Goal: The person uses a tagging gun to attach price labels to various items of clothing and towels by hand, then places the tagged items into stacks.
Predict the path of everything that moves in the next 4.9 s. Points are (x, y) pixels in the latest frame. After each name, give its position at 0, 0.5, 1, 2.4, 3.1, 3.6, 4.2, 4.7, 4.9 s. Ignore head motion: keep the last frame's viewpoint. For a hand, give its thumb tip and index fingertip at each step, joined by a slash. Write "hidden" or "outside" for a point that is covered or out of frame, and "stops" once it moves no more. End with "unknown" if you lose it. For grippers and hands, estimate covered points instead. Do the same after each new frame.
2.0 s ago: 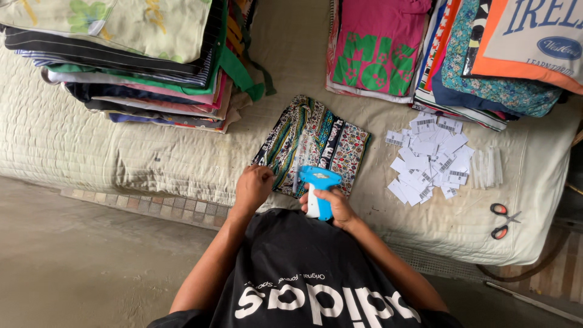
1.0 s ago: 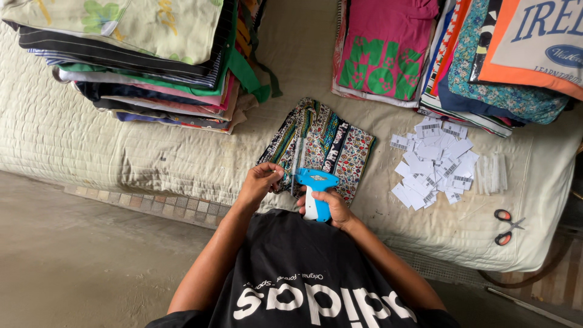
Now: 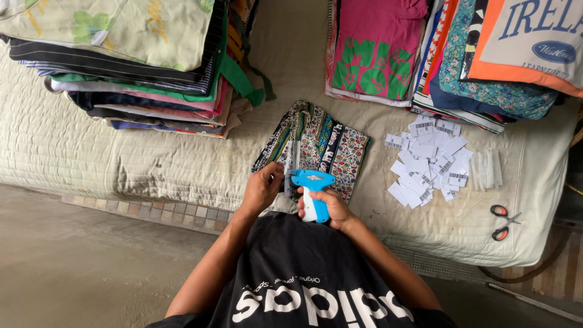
blue and white tagging gun: (314, 190) (408, 170) (397, 175) stops
multicolored patterned garment: (313, 149) (314, 162) (321, 163) outside outside stops
pink shirt with green print: (377, 50) (377, 50) (377, 50) (377, 50) (377, 50) (377, 50) (377, 50) (379, 29) (375, 32)
white barcode price tag: (288, 182) (274, 190) hidden (42, 26) (46, 32) stops
left hand: (284, 177)/(287, 175) (281, 176)/(251, 160) (300, 178)/(285, 167) outside (261, 181)/(260, 163) (345, 149)/(350, 142) (356, 89)/(364, 83) (369, 62)/(372, 59) (371, 66)/(376, 62)
right hand: (309, 198)/(298, 196) (395, 184)/(421, 172) (345, 182)/(362, 175) outside (302, 159)/(306, 149) (322, 194)/(333, 171) (325, 193)/(332, 175) (362, 96)/(354, 99) (405, 50)/(373, 69)

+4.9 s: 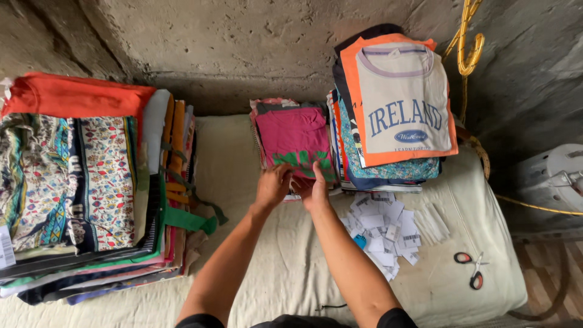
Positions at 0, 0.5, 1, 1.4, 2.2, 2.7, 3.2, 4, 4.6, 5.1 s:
pink shirt with green print: (295, 144) (298, 151) (296, 256) (280, 270) (283, 276) (281, 274) (280, 275) (280, 278) stops
left hand: (296, 174)/(299, 170) (293, 199)/(301, 199) (258, 252)/(271, 245) (235, 283)/(241, 278) (251, 247)/(243, 237) (236, 245)/(235, 237) (236, 236)/(242, 231) (247, 246)/(250, 239) (252, 250)/(256, 238) (260, 256)/(258, 237)
right hand: (316, 157)/(302, 172) (302, 167)/(311, 157) (322, 264)/(319, 244) (315, 270)/(312, 259) (295, 293)/(292, 269) (293, 300)/(290, 276) (293, 301)/(289, 276) (288, 287)/(285, 270) (254, 259)/(251, 247) (254, 251)/(253, 248)

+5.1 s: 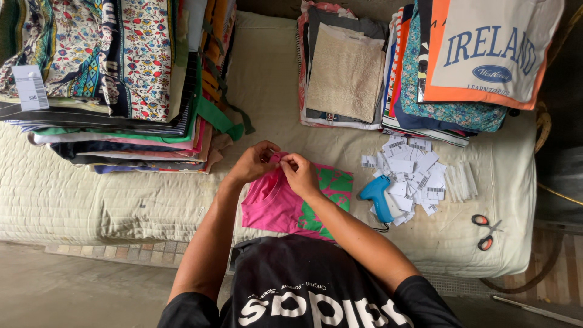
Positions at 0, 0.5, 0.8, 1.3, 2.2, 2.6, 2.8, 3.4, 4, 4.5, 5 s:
blue and white tagging gun: (377, 196) (377, 196) (377, 196) (377, 196) (390, 180) (360, 187) (351, 188) (347, 189) (334, 185) (323, 181) (323, 182)
white barcode price tag: (369, 161) (370, 156) (371, 153) (367, 162) (316, 167) (322, 160) (320, 162) (325, 170) (311, 169) (300, 167) (302, 168)
left hand: (285, 168)/(286, 151) (263, 162)/(266, 134) (271, 166)/(276, 143) (318, 188)/(320, 172) (307, 175)/(306, 170) (314, 171)/(313, 164) (314, 172)/(313, 165) (282, 167)/(282, 165) (278, 158)/(274, 161) (293, 170)/(289, 170) (296, 171)/(291, 170)
right hand: (279, 163)/(278, 160) (359, 170)/(358, 150) (370, 162)/(373, 140) (377, 159)/(380, 158) (383, 200)/(403, 183) (345, 201)/(351, 192) (342, 200)/(346, 190) (340, 201)/(341, 194) (327, 195)/(328, 188) (318, 191)/(321, 183) (318, 190)/(322, 183)

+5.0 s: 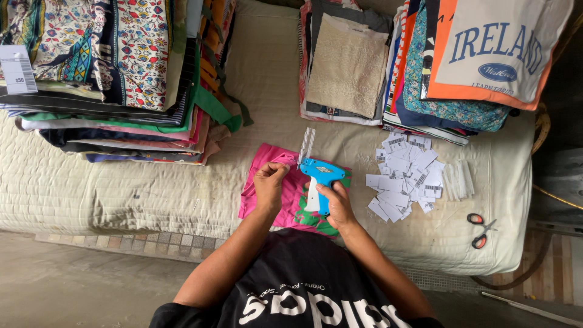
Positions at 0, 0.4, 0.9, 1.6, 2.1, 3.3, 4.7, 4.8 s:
blue and white tagging gun: (321, 181) (320, 183) (316, 185) (314, 185) (363, 166) (386, 181) stops
pink shirt with green print: (293, 190) (294, 191) (293, 190) (294, 190) (295, 190) (311, 174) outside outside
white barcode price tag: (299, 165) (295, 168) (291, 172) (289, 171) outside stops
left hand: (293, 168)/(288, 167) (293, 175)/(292, 172) (292, 173)/(287, 166) (294, 175)/(289, 168) (246, 149)/(239, 141) (284, 164)/(280, 155) outside (66, 5)/outside
right hand: (314, 188)/(319, 181) (315, 190)/(322, 191) (313, 195)/(312, 191) (309, 195)/(310, 190) (352, 175)/(362, 157) (349, 177)/(352, 178) (307, 88)/(308, 87) (329, 112)/(331, 112)

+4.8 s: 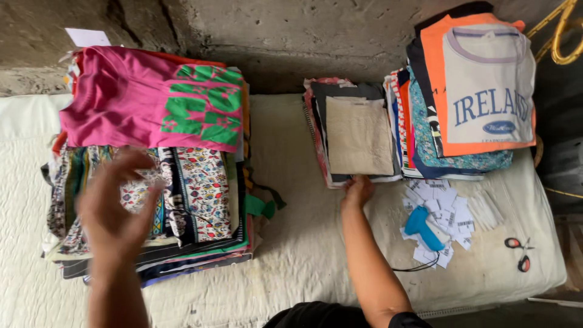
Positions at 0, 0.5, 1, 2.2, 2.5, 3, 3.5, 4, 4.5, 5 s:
blue and white tagging gun: (422, 227) (422, 227) (422, 227) (422, 227) (419, 223) (463, 221) (424, 230) (466, 225) (465, 250) (424, 267)
cream lace cloth: (359, 137) (358, 135) (367, 168) (349, 261) stops
white barcode price tag: hidden hidden hidden hidden hidden hidden hidden hidden (433, 253) (376, 246)
left hand: (160, 183)/(150, 172) (307, 277)/(307, 263) (366, 260)/(371, 251) (315, 281)/(300, 272) (310, 278)/(286, 266) (306, 271)/(287, 260) (319, 263)/(304, 250) (368, 262)/(361, 248) (405, 267)/(403, 275) (382, 247)/(374, 234)
right hand: (357, 181)/(359, 180) (373, 152)/(375, 164) (377, 173)/(382, 161) (387, 261)/(392, 246) (421, 240)/(429, 220) (448, 229)/(467, 225) (428, 244)/(432, 229) (454, 235)/(460, 225) (436, 257)/(438, 249) (416, 280)/(400, 265)

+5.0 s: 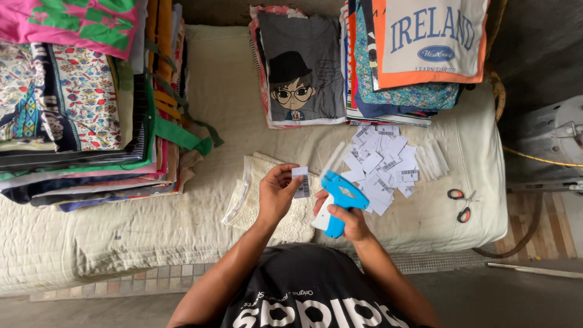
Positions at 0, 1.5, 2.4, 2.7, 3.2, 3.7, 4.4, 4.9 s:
blue and white tagging gun: (340, 200) (279, 202) (278, 201) (279, 203) (280, 201) (287, 200) (337, 211) (333, 203)
cream lace cloth: (276, 200) (284, 192) (284, 191) (283, 193) (283, 191) (286, 192) (283, 197) (287, 193)
white barcode price tag: (300, 181) (259, 197) (256, 196) (259, 197) (257, 195) (254, 193) (250, 191) (268, 175)
left hand: (305, 183)/(299, 169) (249, 193)/(247, 192) (254, 195)/(253, 191) (259, 199)/(260, 196) (257, 194)/(254, 184) (250, 184)/(251, 183) (265, 207)/(244, 207) (279, 195)/(274, 186)
right hand: (329, 212)/(319, 200) (270, 210)/(263, 209) (264, 208)/(262, 207) (267, 206)/(264, 206) (270, 209)/(264, 210) (276, 208)/(273, 210) (326, 214)/(324, 210) (324, 209)/(323, 198)

